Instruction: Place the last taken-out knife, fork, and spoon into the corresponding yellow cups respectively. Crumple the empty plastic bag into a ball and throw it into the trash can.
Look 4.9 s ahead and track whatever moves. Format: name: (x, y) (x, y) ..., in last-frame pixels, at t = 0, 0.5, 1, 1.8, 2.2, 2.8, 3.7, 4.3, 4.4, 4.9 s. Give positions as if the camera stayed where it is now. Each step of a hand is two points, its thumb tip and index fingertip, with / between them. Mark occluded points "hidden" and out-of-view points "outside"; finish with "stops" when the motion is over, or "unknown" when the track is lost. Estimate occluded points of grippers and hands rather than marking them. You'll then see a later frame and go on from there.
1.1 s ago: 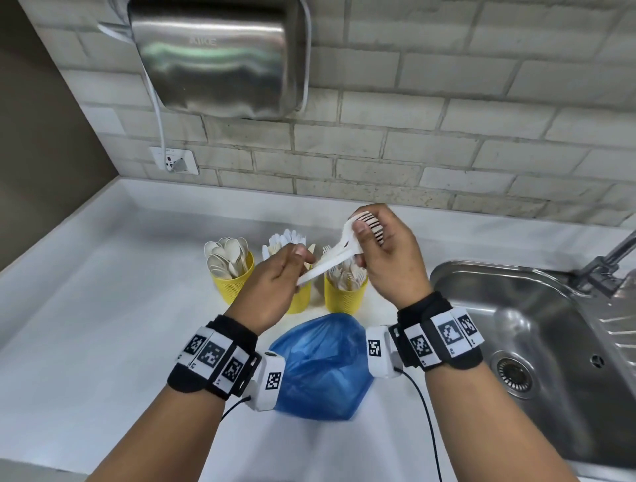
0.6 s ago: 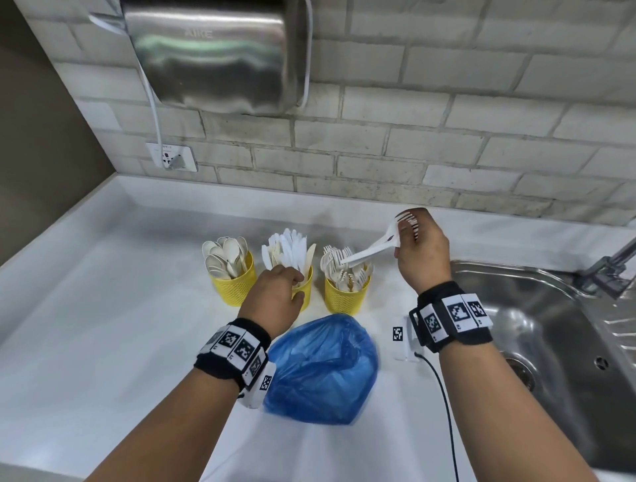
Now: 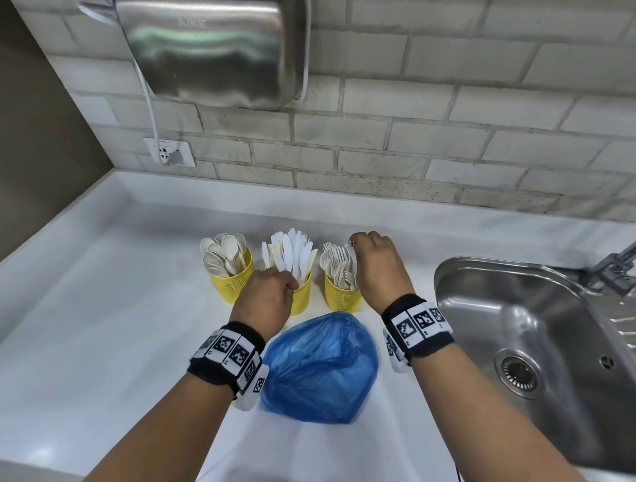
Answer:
blue plastic bag: (320, 368) (320, 368) (320, 368) (318, 371) (334, 348) (322, 370) (152, 453) (114, 403) (71, 418) (117, 394)
left hand: (284, 288)/(294, 287) (269, 287)/(273, 278) (241, 284)/(245, 264) (295, 356)/(282, 334) (316, 339)/(309, 342) (305, 339)/(292, 346) (192, 370)/(188, 400) (142, 338)/(150, 341) (132, 315)/(141, 313) (170, 416)/(159, 418)
right hand: (369, 264)/(354, 246) (327, 275)/(348, 236) (334, 291)/(373, 244) (351, 306)/(381, 262) (317, 349)/(325, 284) (332, 352)/(319, 337) (206, 386)/(206, 322) (170, 395)/(180, 404) (143, 429)/(154, 434) (216, 332)/(203, 305)

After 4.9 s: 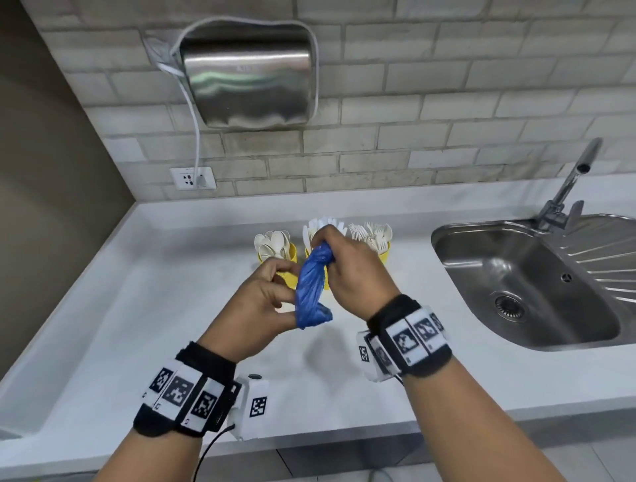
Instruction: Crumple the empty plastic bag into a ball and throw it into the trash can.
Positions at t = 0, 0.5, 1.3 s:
blue plastic bag: (312, 286) (283, 288) (299, 288)
left hand: (322, 319)/(320, 317) (271, 267)/(279, 270) (297, 281)/(301, 278)
right hand: (336, 262)/(316, 251) (302, 316)/(310, 317) (313, 307)/(313, 319)

